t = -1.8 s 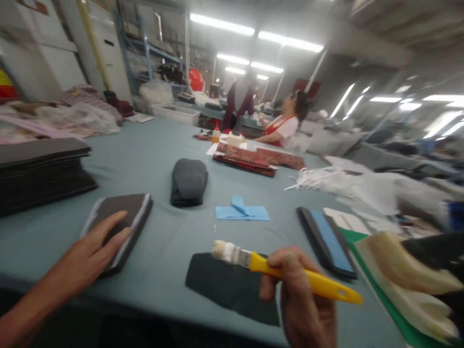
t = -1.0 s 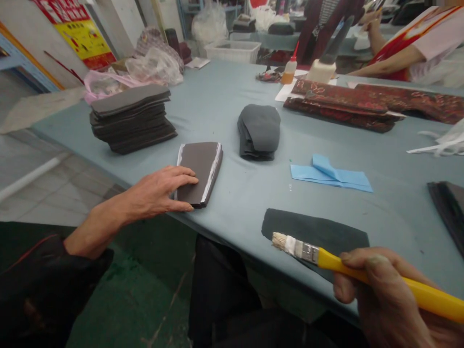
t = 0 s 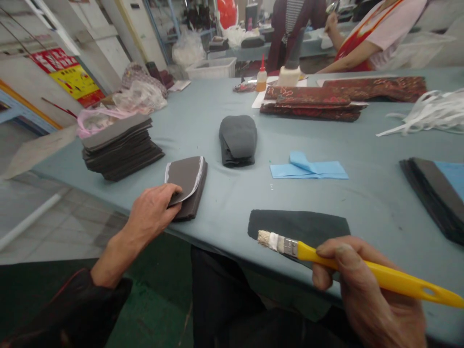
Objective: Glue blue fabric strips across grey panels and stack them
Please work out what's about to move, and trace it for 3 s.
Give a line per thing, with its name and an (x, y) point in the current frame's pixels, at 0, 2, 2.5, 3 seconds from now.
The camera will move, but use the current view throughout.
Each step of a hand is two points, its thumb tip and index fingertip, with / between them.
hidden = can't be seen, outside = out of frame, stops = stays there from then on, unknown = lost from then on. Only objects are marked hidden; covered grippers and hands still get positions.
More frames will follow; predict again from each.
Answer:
yellow-handled glue brush: (348, 265) outside outside outside
grey-brown tapered panel: (184, 179) hidden (409, 341) (380, 322)
right hand: (333, 234)/(316, 260) outside outside outside

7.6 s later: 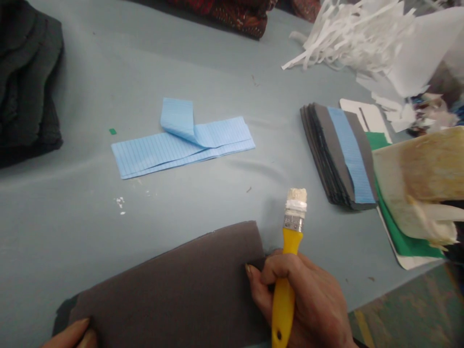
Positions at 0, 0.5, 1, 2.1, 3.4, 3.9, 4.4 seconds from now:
yellow-handled glue brush: (287, 273) (280, 264) (278, 235) (248, 250) (212, 217) (212, 215) (226, 254)
grey-brown tapered panel: (174, 295) (178, 303) (186, 278) (193, 289) (188, 228) (183, 226) (182, 287)
right hand: (257, 260)/(267, 288) (260, 260)/(263, 283) (251, 249)/(261, 255) (237, 272)/(232, 272) (189, 244)/(199, 239) (183, 242)/(193, 237) outside/(201, 271)

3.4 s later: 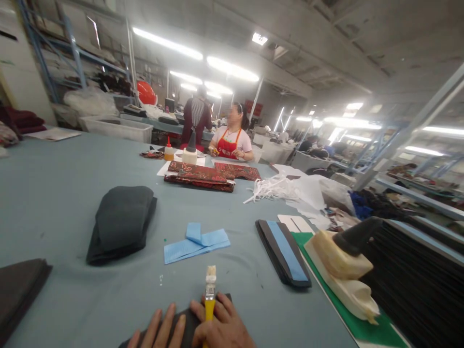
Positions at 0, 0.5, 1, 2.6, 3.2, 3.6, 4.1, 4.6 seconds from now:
yellow-handled glue brush: (210, 309) (209, 308) (218, 329) (299, 330) (200, 344) outside (173, 338) outside
grey-brown tapered panel: (187, 327) (184, 324) outside outside stops
right hand: (187, 344)/(196, 336) (183, 340)/(191, 335) outside/(200, 339) (300, 336)/(284, 327) (189, 325)/outside (159, 335)/outside (162, 322)/(162, 340) (155, 336)/outside

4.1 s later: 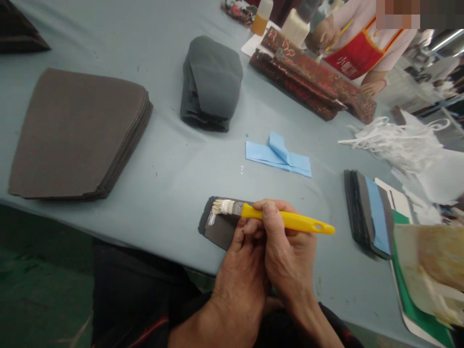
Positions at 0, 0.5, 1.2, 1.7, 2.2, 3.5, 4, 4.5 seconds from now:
yellow-handled glue brush: (271, 217) (264, 225) (293, 223) (447, 256) (385, 265) (446, 292) (409, 223) (310, 164)
left hand: (274, 261)/(275, 227) (265, 253)/(270, 229) (283, 280)/(282, 224) (272, 269)/(274, 223) (291, 287)/(280, 225) (244, 272)/(275, 226) unknown
right hand: (264, 199)/(252, 211) (255, 205)/(245, 223) (294, 205)/(274, 213) outside/(416, 234) (404, 245)/(364, 255) (463, 274)/(398, 270) (401, 208)/(375, 205) (292, 167)/(295, 160)

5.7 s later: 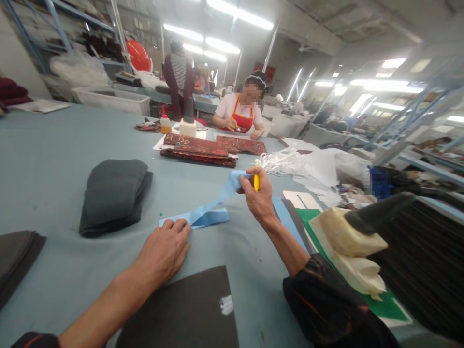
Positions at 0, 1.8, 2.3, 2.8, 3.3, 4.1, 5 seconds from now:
yellow-handled glue brush: (257, 178) (309, 258) outside outside (206, 338) outside outside
blue fabric strip: (221, 196) (290, 292) outside outside outside hidden outside
right hand: (240, 177)/(245, 174) (289, 259)/(293, 264) outside outside (170, 332)/(193, 338) outside outside

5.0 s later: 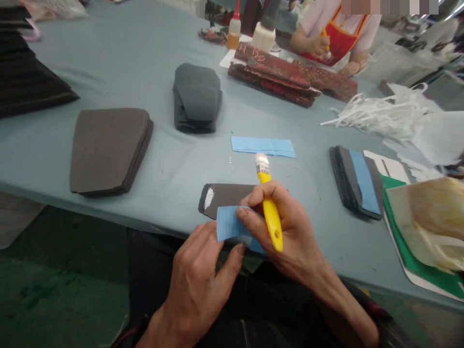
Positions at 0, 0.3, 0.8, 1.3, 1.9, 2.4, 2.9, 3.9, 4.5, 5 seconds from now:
yellow-handled glue brush: (269, 203) (248, 187) (239, 186) (238, 186) (237, 187) (237, 186) (236, 186) stops
blue fabric strip: (236, 225) (226, 206) (222, 204) (221, 203) (219, 202) (219, 203) (218, 201) (213, 200) stops
left hand: (239, 240)/(238, 239) (221, 235)/(225, 225) (220, 240)/(224, 224) (219, 239)/(224, 225) (209, 237)/(216, 226) (207, 224)/(211, 210) (207, 223)/(211, 210) (209, 219)/(211, 208) (208, 203)/(212, 198) (209, 204)/(212, 195)
right hand: (235, 212)/(246, 211) (224, 193)/(235, 192) (220, 193)/(227, 194) (221, 194)/(226, 195) (225, 198)/(224, 197) (224, 198)/(224, 196) (223, 196)/(223, 195) (222, 196)/(221, 197) (221, 196)/(220, 195) (222, 195)/(219, 194)

